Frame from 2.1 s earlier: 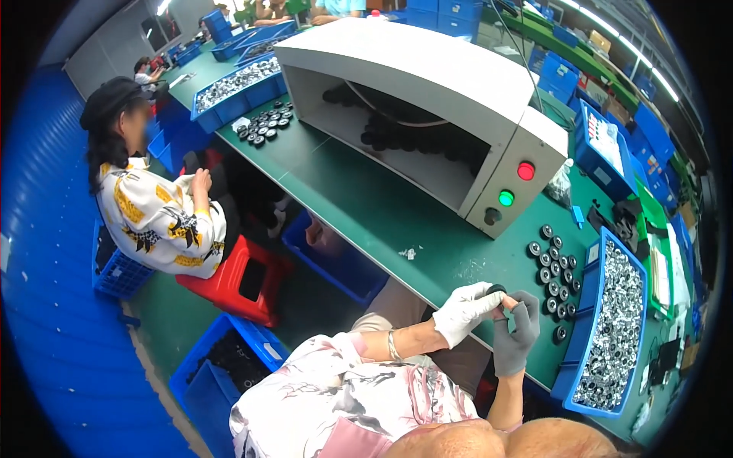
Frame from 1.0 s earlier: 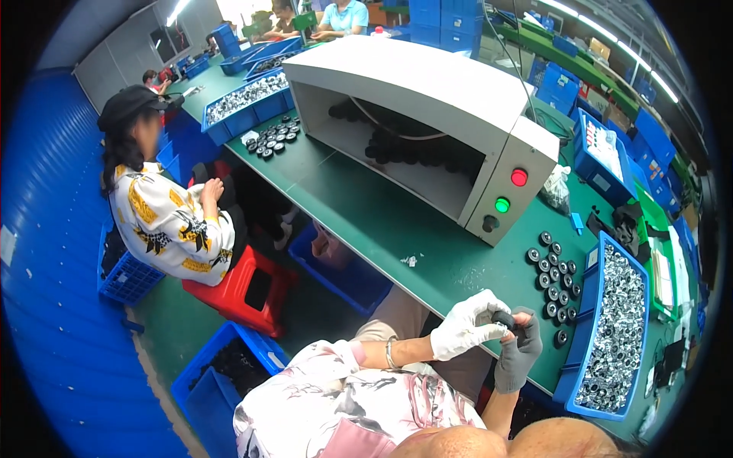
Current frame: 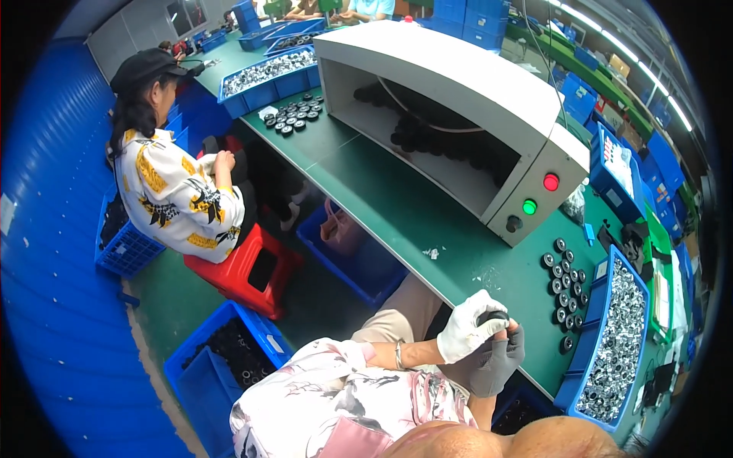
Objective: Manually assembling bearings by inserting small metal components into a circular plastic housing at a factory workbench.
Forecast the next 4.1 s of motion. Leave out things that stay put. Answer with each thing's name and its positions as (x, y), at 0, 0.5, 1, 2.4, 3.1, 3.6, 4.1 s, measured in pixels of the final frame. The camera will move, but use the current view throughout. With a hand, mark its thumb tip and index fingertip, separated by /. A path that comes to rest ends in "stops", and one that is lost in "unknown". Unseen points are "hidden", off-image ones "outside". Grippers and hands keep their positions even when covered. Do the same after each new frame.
black wheel with chrome hub: (494, 319) (510, 330) (489, 318) (499, 302) (500, 300) (502, 305) (505, 308)
left hand: (503, 324)/(502, 314) (506, 342)/(513, 328) (490, 325)/(495, 316) (499, 308)/(501, 299) (501, 306)/(503, 290) (497, 312)/(505, 288) (500, 312)/(506, 297)
right hand: (498, 328)/(500, 321) (518, 338)/(521, 329) (496, 331)/(499, 323) (502, 320)/(512, 306) (507, 314)/(513, 303) (513, 313)/(518, 302) (504, 319)/(521, 300)

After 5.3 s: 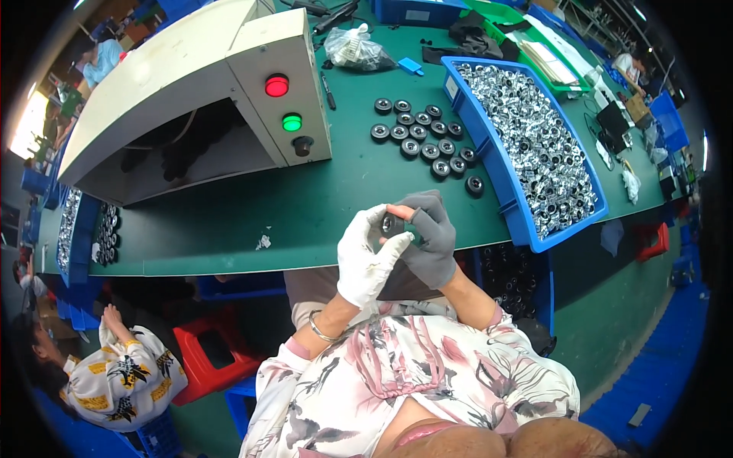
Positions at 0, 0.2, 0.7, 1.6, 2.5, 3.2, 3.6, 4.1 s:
black wheel with chrome hub: (391, 224) (384, 218) (388, 210) (383, 204) hidden hidden (392, 115) (392, 115)
black ring-shaped housing: hidden hidden hidden hidden hidden hidden (288, 218) (353, 225)
left hand: (406, 233)/(388, 209) (401, 225)/(379, 201) (401, 223)/(384, 196) (388, 222)/(374, 187) (291, 225)/(279, 205) (208, 149)/(201, 141) (299, 229)/(283, 215) (349, 238)/(352, 222)
right hand: (387, 237)/(391, 207) (397, 231)/(398, 193) (397, 231)/(396, 194) (380, 217)/(381, 186) (373, 127)/(368, 106) (385, 118)/(382, 95) (310, 224)/(304, 217) (363, 238)/(372, 234)

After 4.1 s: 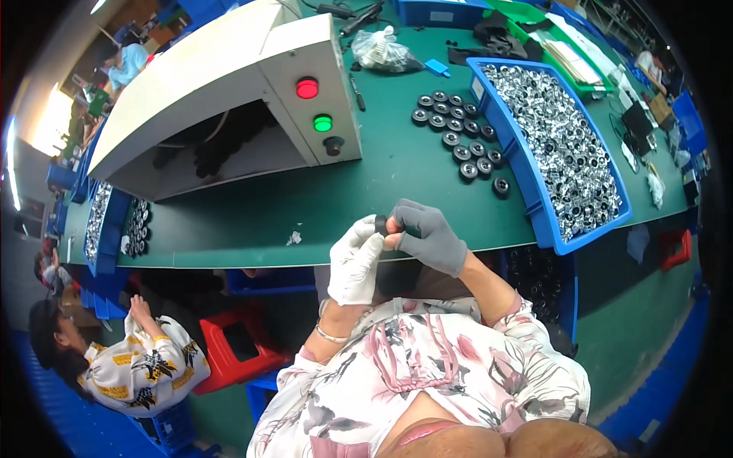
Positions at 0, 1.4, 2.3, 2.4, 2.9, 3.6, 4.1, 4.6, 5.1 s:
black ring-shaped housing: (381, 224) (402, 225) (405, 226) (406, 225) (406, 224) (409, 228) (406, 221) (410, 219) (419, 219)
left hand: (377, 236)/(381, 221) (401, 238)/(399, 233) (401, 235)/(399, 226) (405, 234)/(401, 228) (404, 227)/(402, 208) (413, 239)/(412, 210) (410, 228)/(402, 212) (411, 236)/(403, 221) (420, 235)/(414, 220)
right hand: (391, 237)/(400, 233) (408, 236)/(410, 238) (412, 237)/(420, 231) (413, 239)/(421, 233) (414, 238)/(421, 231) (424, 237)/(427, 231) (418, 223)/(415, 219) (425, 221)/(417, 218) (422, 228)/(429, 227)

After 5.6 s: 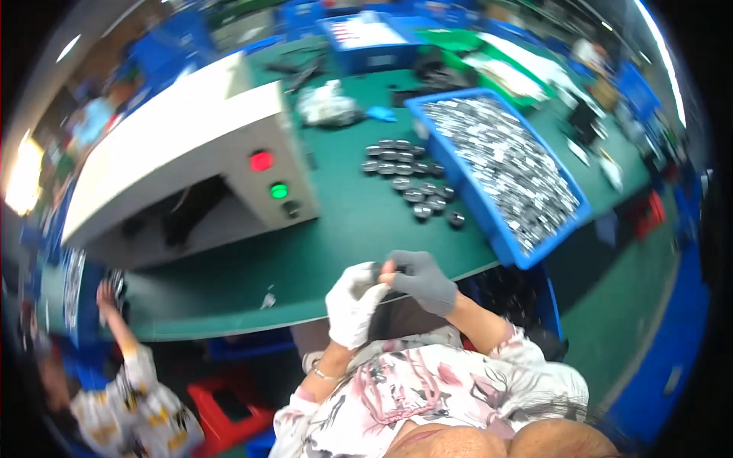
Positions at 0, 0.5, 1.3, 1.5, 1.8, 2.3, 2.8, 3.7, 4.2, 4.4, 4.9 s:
black ring-shaped housing: (377, 273) (401, 279) (404, 279) (396, 274) (399, 269) (398, 265) (389, 262) (394, 270) (386, 260) (394, 263) (387, 262)
chrome hub insert: hidden hidden hidden (497, 148) (494, 178) (409, 265) (423, 259) (420, 271) (418, 285) (417, 290) (420, 257)
left hand: (390, 285)/(379, 270) (406, 291)/(406, 271) (403, 282)/(402, 282) (394, 274)/(396, 274) (385, 268)/(400, 264) (393, 273)/(400, 262) (388, 267)/(391, 258) (394, 278)/(390, 258) (388, 271)/(380, 261) (397, 277)/(390, 266) (387, 270)/(389, 260)
right hand: (386, 277)/(390, 280) (411, 290)/(410, 285) (506, 148)/(504, 141) (499, 153)/(500, 146) (493, 192)/(490, 177) (408, 279)/(415, 258) (418, 268)/(414, 256) (401, 288)/(408, 276) (404, 266)/(401, 267) (405, 266)/(403, 269) (410, 265)/(407, 248)

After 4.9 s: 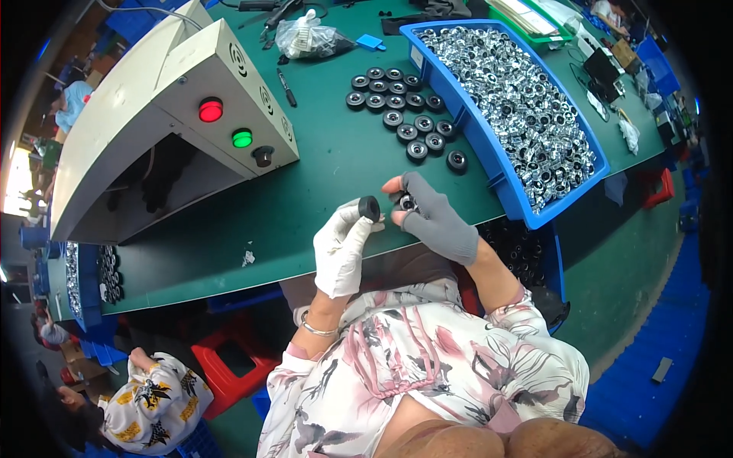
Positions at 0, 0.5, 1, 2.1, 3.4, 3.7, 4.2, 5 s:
black ring-shaped housing: (369, 208) (373, 206) (371, 208) (366, 220) (322, 226) (326, 229) (320, 228) (341, 221)
chrome hub insert: (405, 203) (390, 207) (383, 212) (369, 228) (323, 229) hidden hidden hidden
left hand: (369, 219)/(372, 206) (371, 216)/(376, 207) (376, 213)/(379, 206) (375, 230)/(359, 208) (332, 235)/(322, 218) (339, 236)/(326, 223) (328, 228)/(314, 220) (347, 225)/(335, 213)
right hand: (395, 212)/(390, 192) (389, 214)/(388, 193) (390, 215)/(385, 203) (382, 229)/(374, 210) (342, 232)/(330, 213) (348, 237)/(334, 218) (341, 240)/(330, 218) (364, 219)/(351, 211)

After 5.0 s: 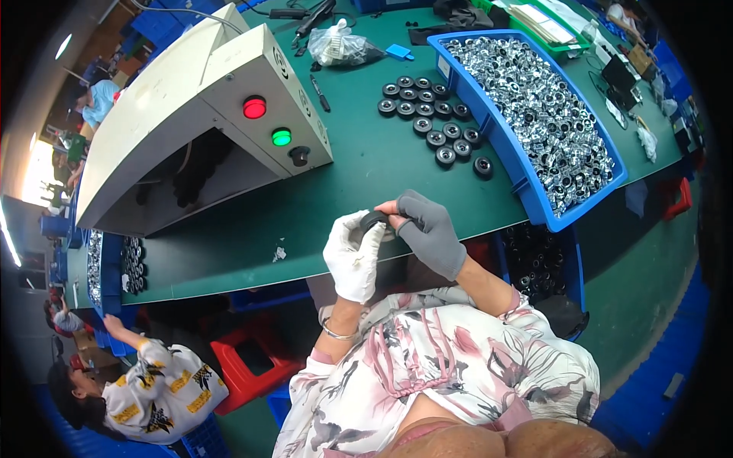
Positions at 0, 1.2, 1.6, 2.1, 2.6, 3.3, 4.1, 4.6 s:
black ring-shaped housing: (373, 221) (379, 218) (385, 210) (386, 208) (379, 213) (387, 215) (396, 218) (400, 218)
chrome hub insert: hidden (378, 219) (388, 214) (387, 213) (388, 214) (388, 217) (395, 219) (400, 218)
left hand: (378, 225)/(368, 213) (362, 218)/(372, 216) (381, 219)/(379, 206) (384, 215)/(381, 201) (379, 219)/(376, 209) (386, 218)/(388, 207) (392, 219)/(379, 194) (378, 218)/(402, 208)
right hand: (396, 219)/(383, 211) (391, 225)/(379, 201) (405, 210)/(390, 187) (407, 207)/(395, 197) (400, 217)/(388, 201) (403, 211)/(389, 205) (405, 234)/(396, 204) (397, 236)/(394, 202)

